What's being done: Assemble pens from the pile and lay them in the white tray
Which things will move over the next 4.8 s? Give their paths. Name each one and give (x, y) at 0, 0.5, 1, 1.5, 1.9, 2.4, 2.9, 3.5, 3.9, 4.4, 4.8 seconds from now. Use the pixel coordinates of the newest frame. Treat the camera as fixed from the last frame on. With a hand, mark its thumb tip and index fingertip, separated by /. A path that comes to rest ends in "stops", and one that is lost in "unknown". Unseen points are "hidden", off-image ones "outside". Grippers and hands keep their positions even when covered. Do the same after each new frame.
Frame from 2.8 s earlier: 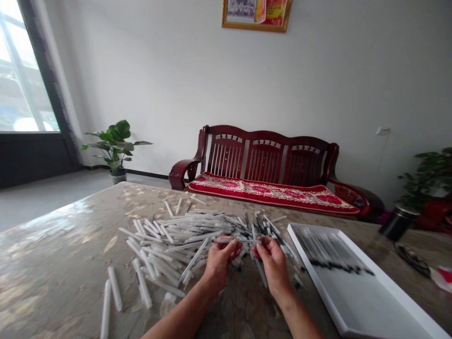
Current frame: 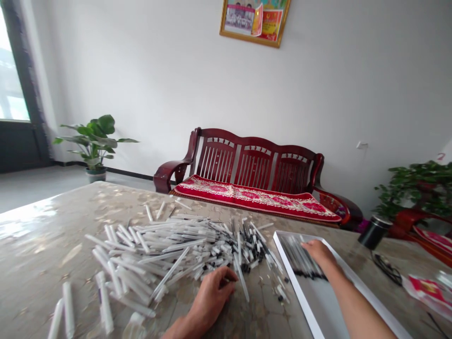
translucent gel pen: hidden hidden hidden (227, 269) (210, 250) (209, 251) (206, 252) (217, 256) (227, 258) (215, 254) (224, 258)
left hand: (232, 288)/(237, 284) (227, 281)/(234, 278) (223, 275)/(231, 271) (221, 267)/(231, 262) (220, 255)/(223, 258) (216, 249)/(215, 254) (213, 247)/(211, 254) (226, 256)/(223, 260) (228, 257)/(225, 260) (223, 252)/(217, 251) (226, 256)/(221, 255)

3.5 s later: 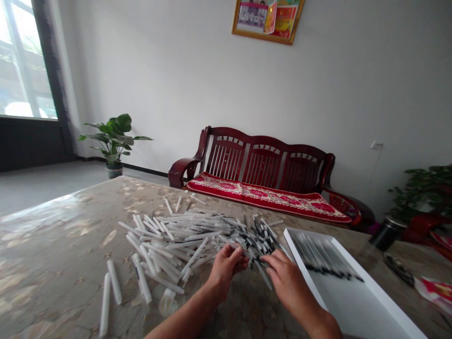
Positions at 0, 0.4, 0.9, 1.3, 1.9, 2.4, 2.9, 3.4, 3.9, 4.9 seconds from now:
translucent gel pen: (234, 246) (243, 248) (232, 244) (240, 248) (240, 248) (242, 249) (242, 249) (242, 250) (243, 249) (248, 263)
left hand: (244, 246)/(240, 250) (246, 247)/(242, 250) (240, 243)/(234, 242) (243, 246)/(238, 245) (244, 246)/(239, 247) (246, 249)/(241, 248) (247, 249)/(242, 250) (248, 250)/(243, 251) (248, 251)/(242, 251) (252, 252)/(256, 274)
right hand: (271, 268)/(258, 262) (260, 253)/(258, 250) (266, 262)/(261, 261) (260, 256)/(257, 253) (255, 255)/(255, 250) (256, 254)/(258, 250) (255, 254)/(254, 256) (256, 255)/(253, 262) (257, 252)/(254, 266) (266, 251)/(267, 269)

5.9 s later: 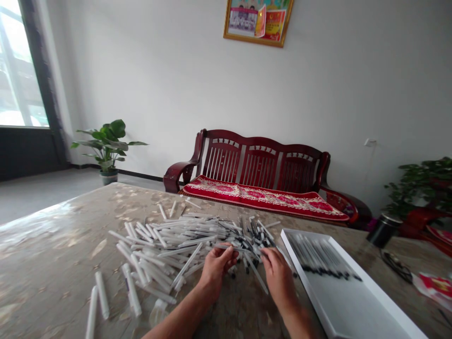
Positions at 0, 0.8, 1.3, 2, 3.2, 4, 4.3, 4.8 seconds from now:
translucent gel pen: (230, 248) (236, 251) (237, 251) (240, 254) hidden hidden hidden hidden
left hand: (235, 248)/(231, 248) (237, 250)/(233, 249) (238, 250)/(234, 250) (243, 255)/(239, 254) (250, 269)/(246, 269) (238, 262)/(238, 260) (233, 262)/(238, 260) (253, 293)/(266, 285)

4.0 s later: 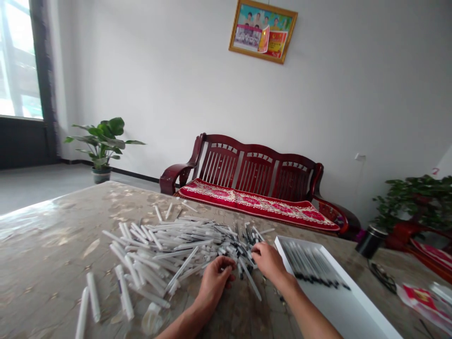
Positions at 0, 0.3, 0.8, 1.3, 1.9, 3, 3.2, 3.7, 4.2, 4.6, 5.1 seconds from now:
translucent pen barrel: (251, 281) (251, 281) (254, 284) (248, 279) (237, 263) (230, 259) (232, 261) (233, 262) (232, 263) (228, 258) (225, 255)
thin pen refill: hidden hidden hidden (264, 257) (263, 253) (256, 254) (257, 254) (262, 252) (262, 251) (256, 249) hidden
left hand: (233, 267)/(233, 265) (228, 266)/(232, 265) (247, 299)/(260, 292) (249, 294)/(256, 288) (241, 277)/(245, 279) (229, 257)/(227, 259) (229, 259)/(228, 261) (230, 262)/(230, 262) (230, 264)/(229, 262) (226, 262)/(225, 258) (222, 258)/(222, 256)
right hand: (256, 253)/(252, 252) (252, 259)/(250, 258) (262, 265)/(258, 266) (260, 259)/(259, 260) (261, 259)/(260, 255) (251, 258)/(248, 258) (252, 258)/(250, 258) (252, 258)/(250, 258) (250, 259)/(247, 258) (250, 259)/(246, 251) (257, 278)/(249, 273)

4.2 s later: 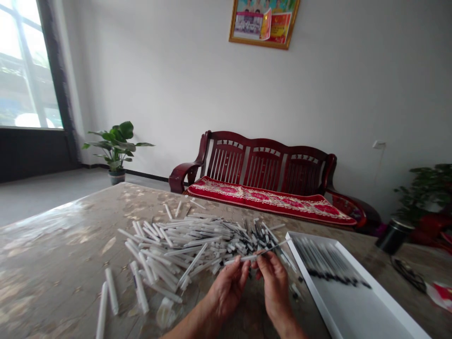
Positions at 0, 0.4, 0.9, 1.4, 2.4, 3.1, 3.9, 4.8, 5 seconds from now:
translucent pen barrel: (241, 260) (238, 255) (235, 251) (236, 254) (239, 256) (240, 257) (237, 258) stops
left hand: (239, 261)/(238, 259) (235, 258)/(234, 254) (232, 254)/(231, 252) (236, 253)/(234, 253) (237, 254)/(233, 254) (237, 255)/(234, 255) (242, 255)/(238, 258) stops
right hand: (259, 256)/(256, 254) (260, 255)/(256, 247) (267, 274)/(259, 269) (266, 270)/(262, 271) (257, 260)/(258, 258) (257, 260)/(257, 257) (259, 260)/(257, 271) (260, 258)/(258, 277) (256, 262)/(256, 275)

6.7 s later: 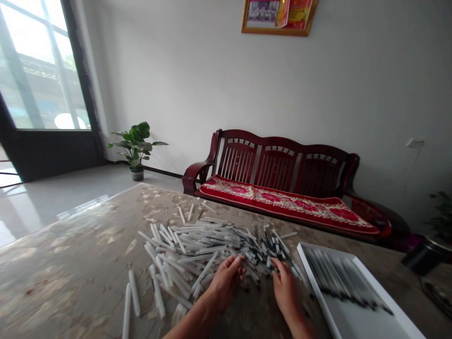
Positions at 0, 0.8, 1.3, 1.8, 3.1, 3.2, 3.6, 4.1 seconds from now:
translucent pen barrel: (242, 259) (243, 264) (249, 266) (251, 270) (322, 258) (320, 265) hidden hidden
left hand: (244, 258)/(244, 261) (242, 257)/(240, 260) (244, 261)/(242, 262) (246, 265)/(244, 266) (248, 270)/(248, 271) (246, 271)/(248, 271) stops
right hand: (273, 267)/(268, 261) (271, 274)/(264, 268) (265, 278)/(258, 270) (262, 278)/(257, 275) (318, 253)/(322, 262) (318, 253)/(319, 259) (293, 247)/(288, 243) (292, 258)/(286, 254)

